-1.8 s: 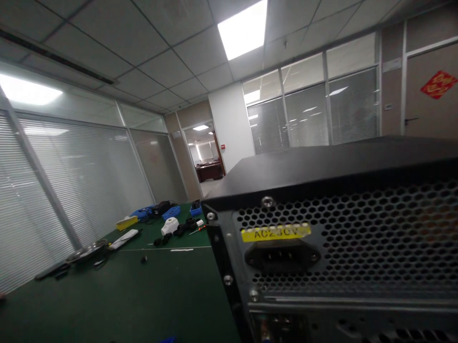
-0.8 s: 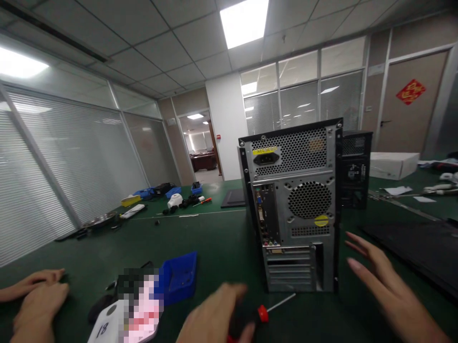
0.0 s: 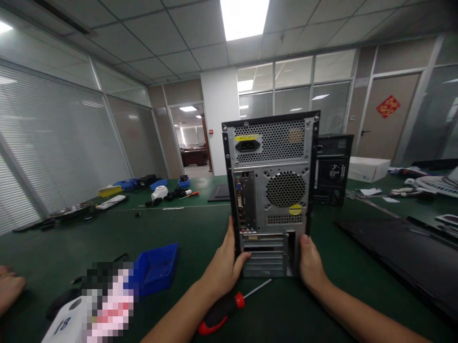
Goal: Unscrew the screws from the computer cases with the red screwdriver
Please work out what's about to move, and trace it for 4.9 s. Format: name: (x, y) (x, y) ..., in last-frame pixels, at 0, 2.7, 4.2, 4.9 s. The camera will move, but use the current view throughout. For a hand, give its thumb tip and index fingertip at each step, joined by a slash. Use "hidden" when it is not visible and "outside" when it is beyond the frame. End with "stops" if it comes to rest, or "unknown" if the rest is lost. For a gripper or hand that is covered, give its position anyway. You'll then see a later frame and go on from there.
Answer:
black computer tower with silver rear panel: (270, 197) (256, 184) stops
red and black screwdriver: (233, 304) (291, 292) (298, 270) (290, 274)
left hand: (245, 251)/(230, 217) (189, 250)/(197, 246) (224, 234)/(227, 241) (224, 238)/(228, 244)
right hand: (300, 235)/(290, 225) (283, 312)/(267, 301) (281, 275)/(286, 277) (274, 277)/(278, 280)

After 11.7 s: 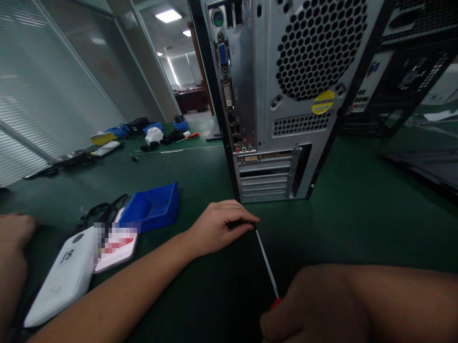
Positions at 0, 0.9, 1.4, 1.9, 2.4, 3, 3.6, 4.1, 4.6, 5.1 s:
red and black screwdriver: hidden hidden hidden (262, 289) (241, 261) (241, 258) (241, 257) (246, 255) (249, 252) (242, 254)
left hand: (254, 230)/(260, 223) (252, 227)/(258, 224) (252, 229)/(258, 223) (221, 198)/(219, 191) (233, 200)/(230, 171) (235, 201)/(229, 168) (235, 200)/(230, 169) (239, 209)/(241, 197) (254, 231)/(258, 220) (246, 222)/(259, 212)

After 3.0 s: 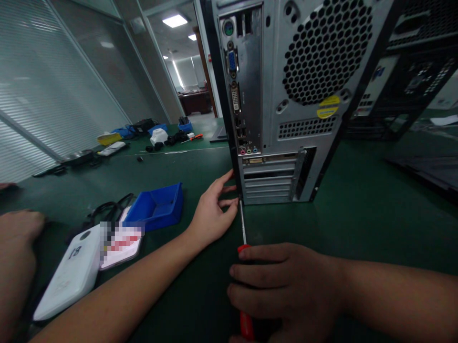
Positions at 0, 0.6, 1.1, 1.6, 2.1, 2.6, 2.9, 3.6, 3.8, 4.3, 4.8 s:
red and black screwdriver: (245, 259) (245, 258) (250, 256) (253, 253) (246, 255) (247, 252) (242, 251) (251, 251) (250, 250) (247, 250) (253, 249)
left hand: (239, 202)/(234, 170) (239, 202)/(234, 170) (243, 211)/(245, 198) (258, 233)/(261, 222) (250, 223)/(262, 214) (255, 226)/(260, 216) (254, 230)/(265, 213) (259, 235)/(262, 216) (260, 233)/(262, 215) (257, 231)/(263, 217) (259, 237)/(263, 220)
right hand: (246, 339)/(238, 322) (243, 342)/(233, 312) (251, 315)/(247, 311) (248, 326)/(234, 330) (249, 342)/(232, 336) (253, 340)/(237, 312) outside (252, 331)/(251, 319) (247, 324)/(244, 320) outside/(231, 336) (254, 335)/(252, 319)

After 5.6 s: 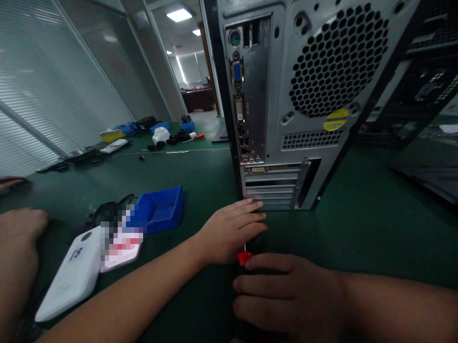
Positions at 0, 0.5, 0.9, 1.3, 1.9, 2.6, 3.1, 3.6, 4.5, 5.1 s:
red and black screwdriver: (245, 262) (246, 260) (244, 260) (244, 258) (242, 260) (245, 263) (238, 268) (241, 273) (238, 268) (241, 266)
left hand: (254, 243)/(266, 229) (263, 245)/(267, 227) (264, 241)/(269, 222) (259, 233)/(271, 220) (254, 226)/(268, 216) (258, 218)/(268, 205) (254, 218)/(267, 208) (255, 219)/(268, 209) (255, 222)/(268, 211) (254, 224)/(259, 218)
right hand: outside/(235, 322) outside/(238, 330) outside/(219, 335) (237, 339)/(235, 298) (252, 336)/(233, 306) outside/(214, 338) outside outside outside outside

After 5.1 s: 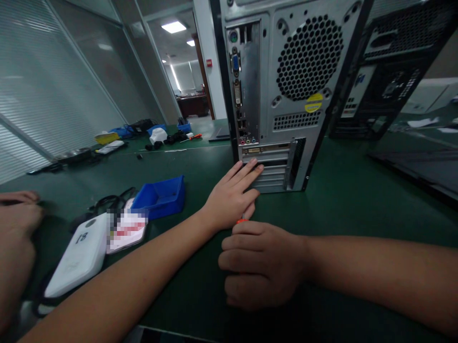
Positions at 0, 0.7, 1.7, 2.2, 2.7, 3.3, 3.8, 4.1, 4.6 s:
right hand: (228, 301)/(227, 290) (227, 302)/(235, 288) (230, 300)/(241, 291) (229, 300)/(228, 292) (238, 327)/(227, 295) (228, 315)/(221, 292) (228, 310)/(220, 293) stops

